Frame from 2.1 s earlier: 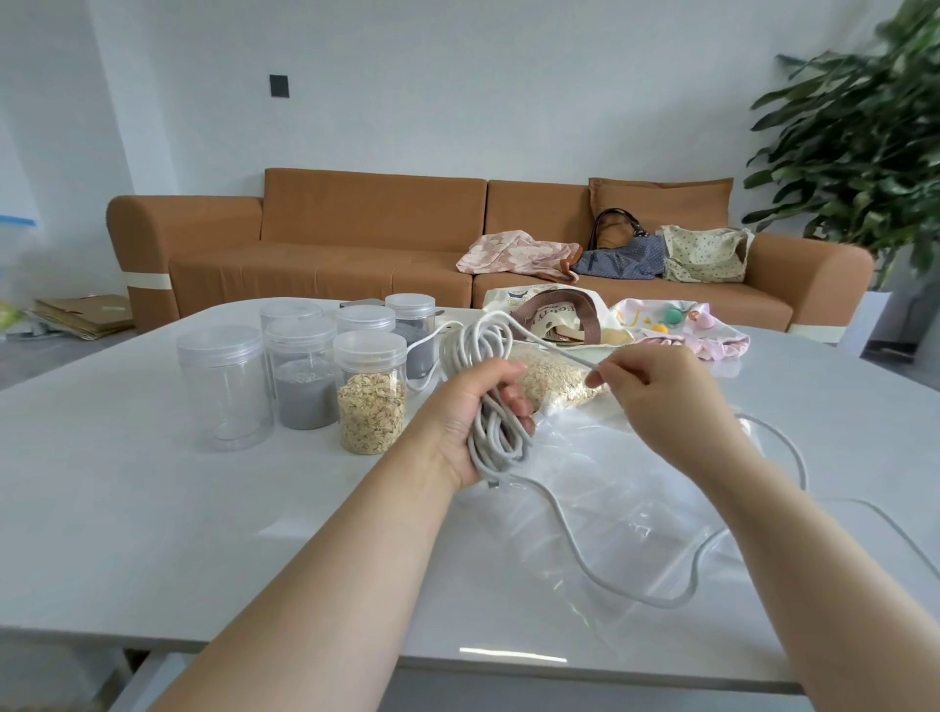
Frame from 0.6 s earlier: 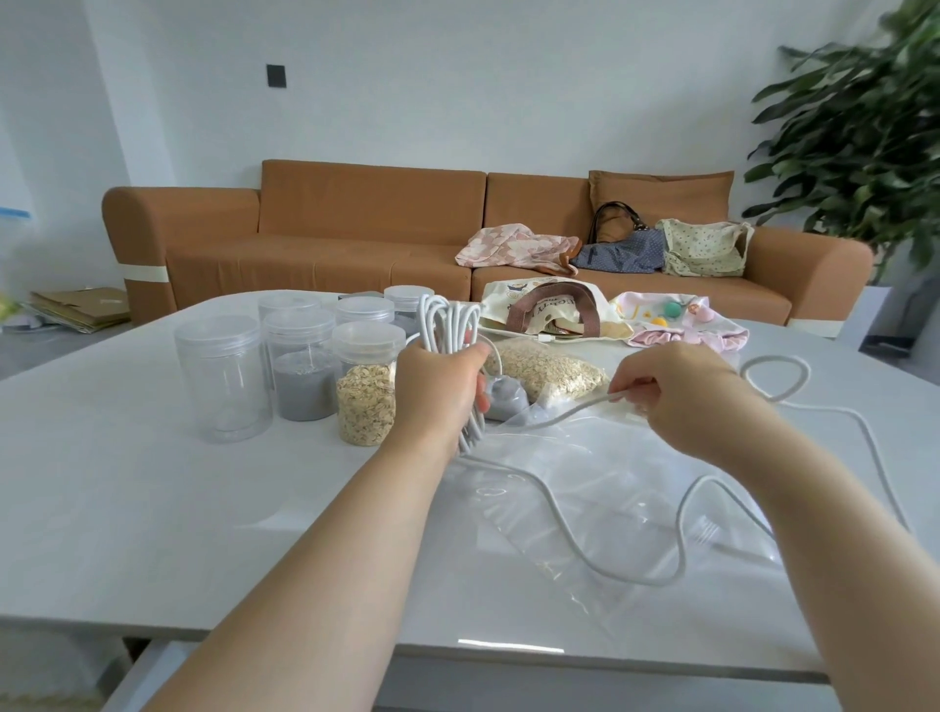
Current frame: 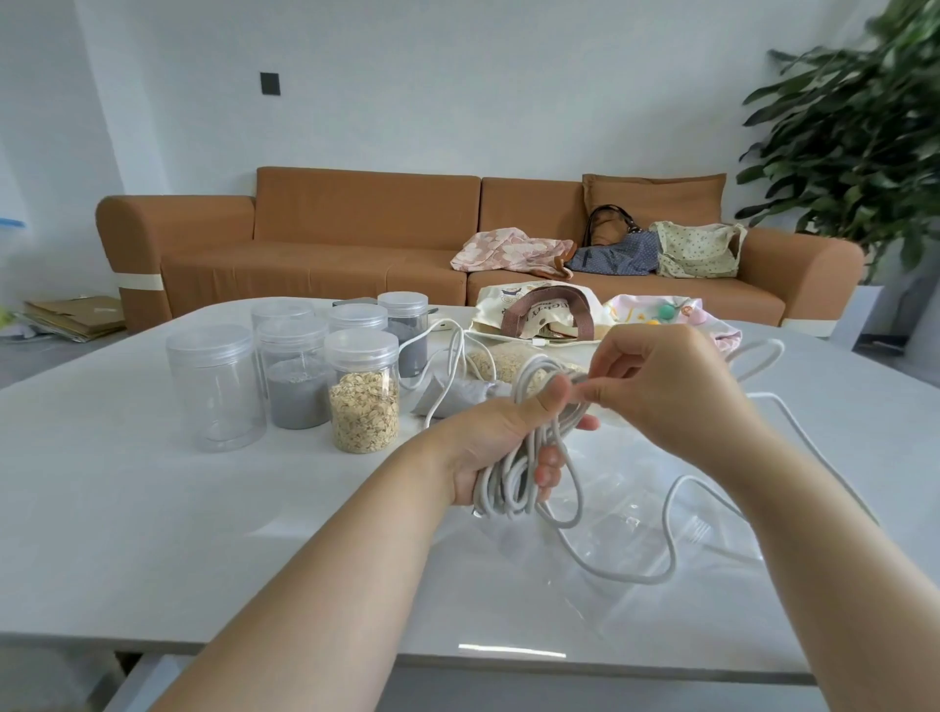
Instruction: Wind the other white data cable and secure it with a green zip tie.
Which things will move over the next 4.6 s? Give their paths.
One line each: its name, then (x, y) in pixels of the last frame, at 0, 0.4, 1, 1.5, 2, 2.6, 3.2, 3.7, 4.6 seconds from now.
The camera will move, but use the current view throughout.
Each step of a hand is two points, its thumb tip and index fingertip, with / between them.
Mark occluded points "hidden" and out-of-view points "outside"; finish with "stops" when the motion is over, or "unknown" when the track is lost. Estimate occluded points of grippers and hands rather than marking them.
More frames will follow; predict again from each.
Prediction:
white data cable: (521, 448) (524, 459) (561, 461) (554, 455) (514, 428) (494, 395) (487, 393) (484, 391) (468, 392)
left hand: (590, 387)/(606, 436) (578, 468)/(606, 450) (595, 504)/(623, 470) (583, 482)/(612, 490) (573, 388)/(555, 404) (512, 330)/(530, 349) (506, 335)/(519, 350) (502, 333)/(509, 327) (500, 344)/(497, 355)
right hand: (564, 393)/(598, 391) (560, 407)/(592, 395) (549, 401)/(588, 385) (587, 385)/(595, 386) (606, 351)/(615, 373) (578, 381)/(577, 381) (548, 387)/(560, 404) (570, 388)/(575, 410) (574, 408)/(594, 410)

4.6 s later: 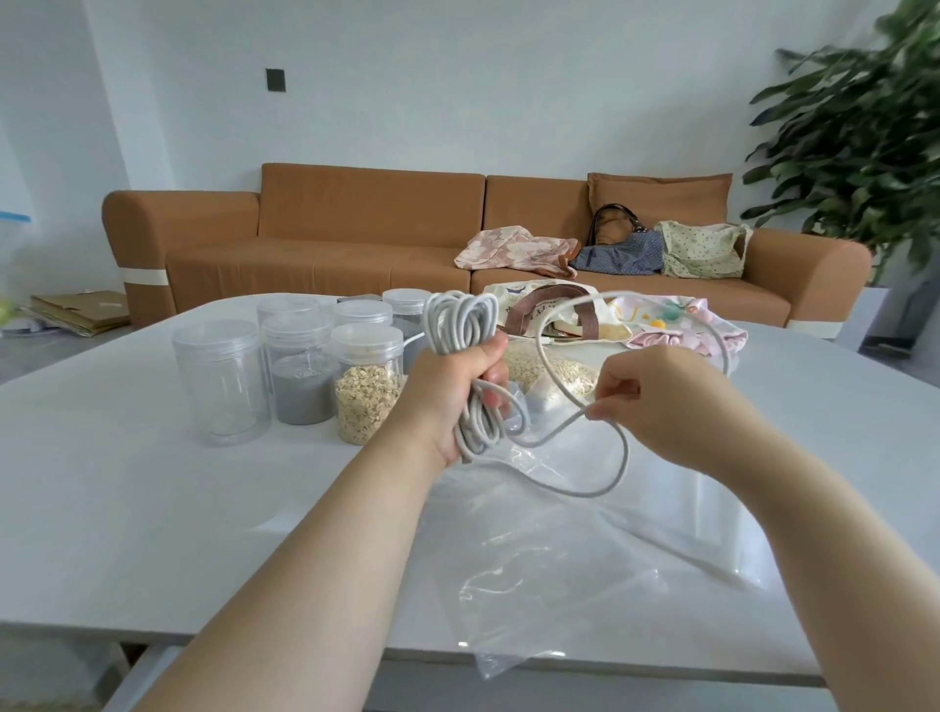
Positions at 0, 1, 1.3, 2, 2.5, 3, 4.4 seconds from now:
white data cable: (473, 389) (523, 432) (534, 455) (544, 470) (519, 432) (490, 391) (484, 388)
left hand: (505, 341)/(503, 352) (581, 366)/(578, 420) (598, 421)/(601, 452) (603, 480)/(591, 474) (581, 409)/(555, 410) (514, 338)/(520, 349) (506, 339)/(506, 352)
right hand: (580, 406)/(599, 408) (569, 397)/(616, 393) (569, 383)/(598, 375) (577, 357)/(612, 371) (602, 346)/(613, 380) (585, 368)/(585, 403) (552, 416)/(553, 434)

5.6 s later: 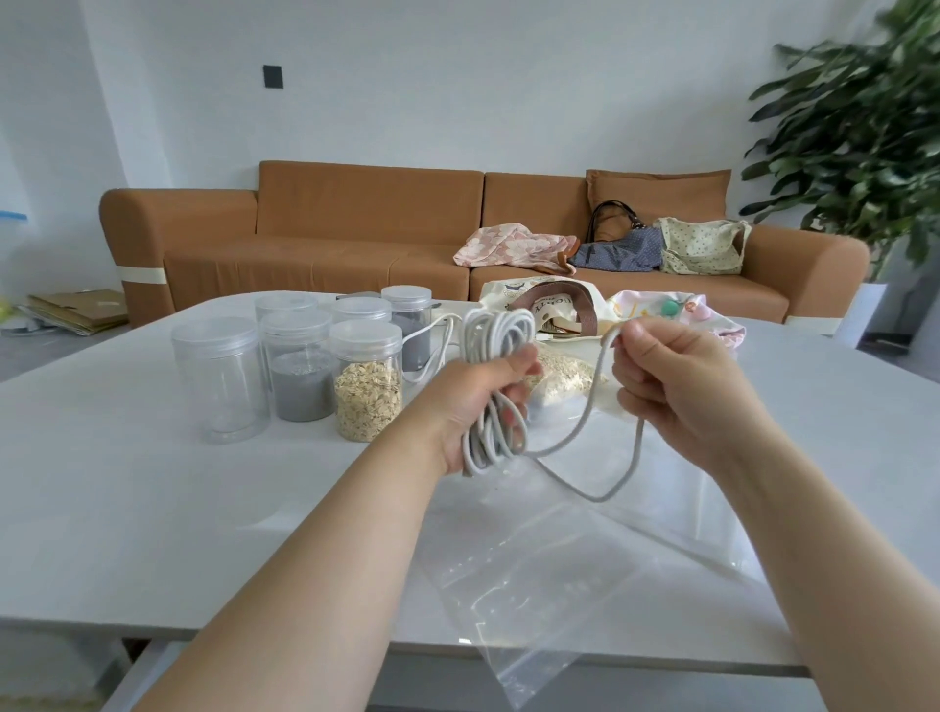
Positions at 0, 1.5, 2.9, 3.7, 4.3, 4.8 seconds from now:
white data cable: (493, 399) (524, 435) (495, 390) (494, 388) (478, 385) (463, 379)
left hand: (540, 353)/(539, 378) (590, 422)/(570, 416) (516, 354)/(526, 363) (513, 335)/(516, 338) (486, 312)/(487, 330) (483, 316)/(484, 327)
right hand: (618, 327)/(617, 358) (594, 355)/(610, 378) (530, 413)/(542, 431) (517, 432)/(525, 424) (513, 416)/(555, 442) (615, 349)/(609, 364)

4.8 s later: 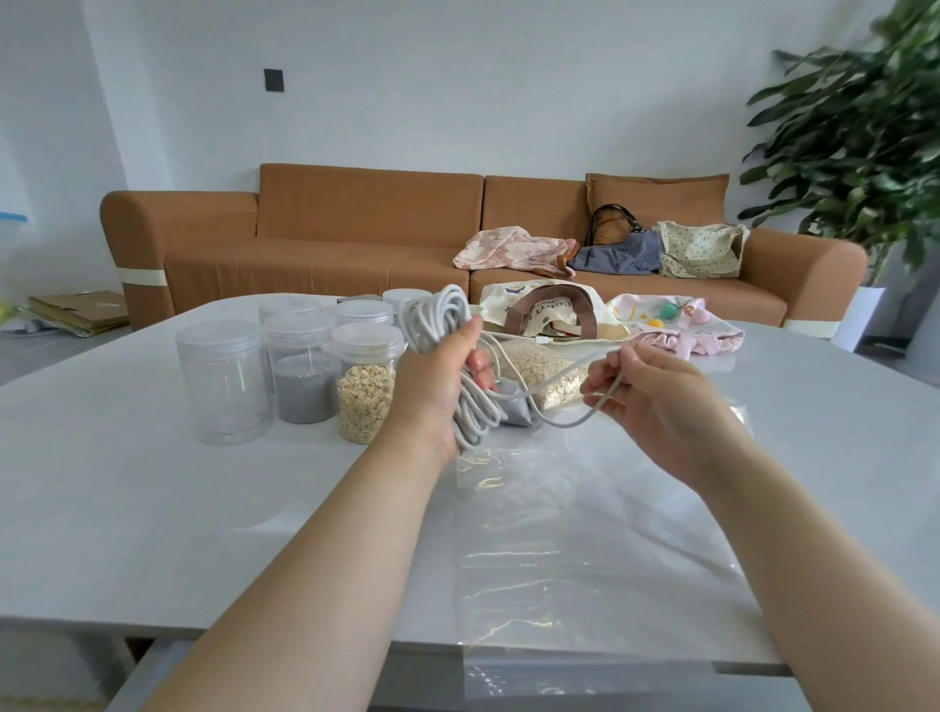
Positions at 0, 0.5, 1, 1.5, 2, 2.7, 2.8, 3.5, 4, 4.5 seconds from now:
white data cable: (464, 382) (520, 442) (541, 478) (505, 413) (494, 399) (490, 400) (499, 409) (525, 451) (503, 408) (484, 386)
left hand: (484, 320)/(486, 330) (590, 404)/(590, 418) (602, 485)/(614, 465) (534, 400)/(537, 410) (522, 373)/(512, 391) (516, 353)/(514, 375) (528, 374)/(523, 394) (573, 441)/(595, 448) (554, 358)/(570, 373) (500, 334)/(497, 350)
right hand: (615, 352)/(609, 367) (572, 361)/(602, 357) (577, 380)/(584, 378) (552, 390)/(565, 416) (520, 425)/(537, 433) (525, 436)/(539, 442) (537, 413)/(562, 434) (612, 334)/(613, 370) (597, 333)/(578, 383) (594, 360)/(581, 382)

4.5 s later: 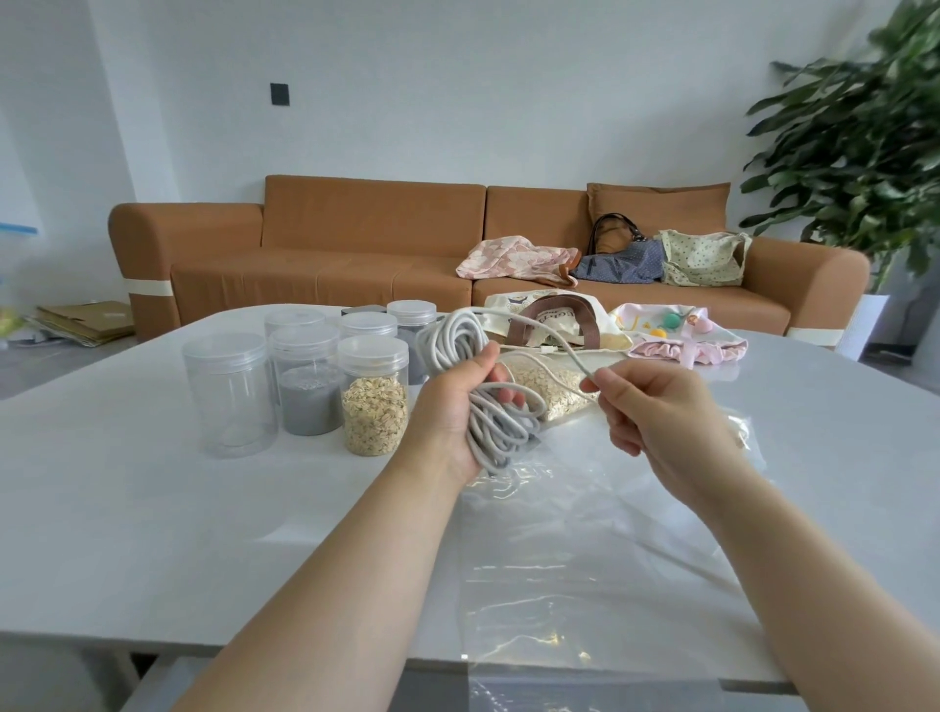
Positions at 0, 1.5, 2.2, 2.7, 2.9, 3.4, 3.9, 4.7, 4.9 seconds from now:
white data cable: (488, 399) (474, 401) (485, 386) (494, 420) (512, 434) (540, 472) (537, 472) (492, 404) (495, 407)
left hand: (503, 347)/(500, 363) (474, 337)/(482, 351) (499, 358)/(496, 375) (529, 369)/(519, 391) (563, 365)/(566, 416) (617, 468)/(598, 468) (590, 501)/(616, 456) (521, 363)/(518, 382) (521, 367)/(534, 375)
right hand: (597, 372)/(584, 395) (507, 424)/(534, 414) (601, 383)/(599, 392) (602, 357)/(612, 365) (598, 357)/(609, 365) (578, 372)/(591, 382) (598, 352)/(635, 382) (567, 390)/(571, 414) (549, 416)/(554, 438)

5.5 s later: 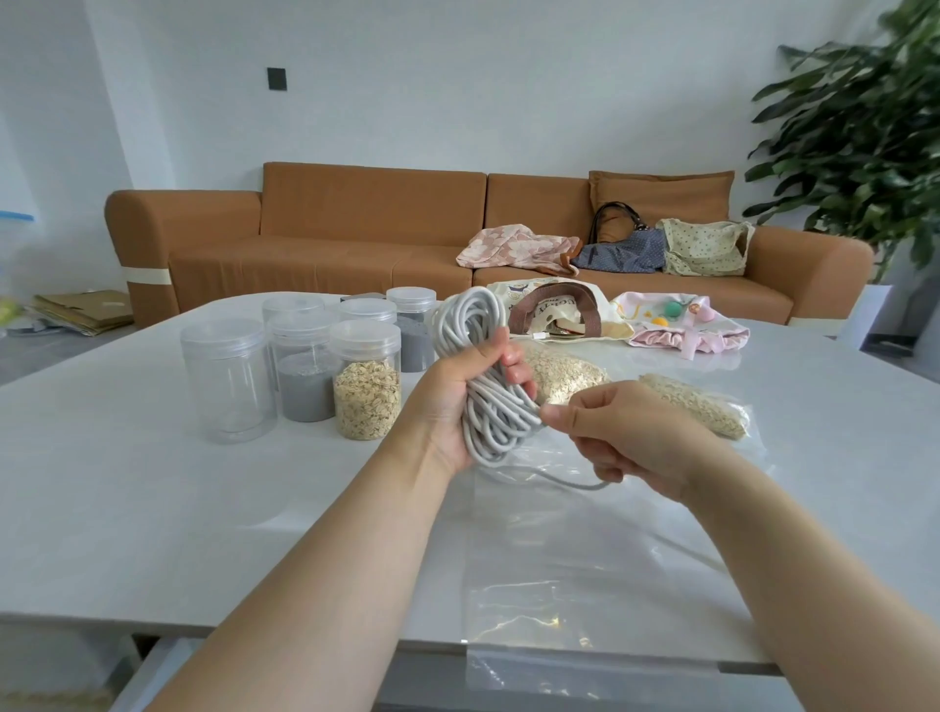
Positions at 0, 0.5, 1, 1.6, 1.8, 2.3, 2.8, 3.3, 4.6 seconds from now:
white data cable: (489, 386) (457, 379) (477, 375) (501, 419) (530, 441) (539, 468) (535, 450) (503, 407) (510, 427)
left hand: (513, 331)/(516, 349) (495, 308)/(477, 324) (495, 364)/(487, 374) (566, 367)/(554, 398) (572, 363)/(595, 421) (587, 479)/(586, 470) (581, 440)/(592, 431) (532, 377)/(538, 385) (573, 408)/(571, 414)
right hand: (531, 415)/(595, 437) (580, 370)/(579, 402) (623, 332)/(622, 358) (614, 318)/(604, 325) (587, 341)/(588, 340) (557, 380)/(594, 385) (595, 337)/(591, 376) (552, 400)/(554, 403) (571, 378)/(563, 371)

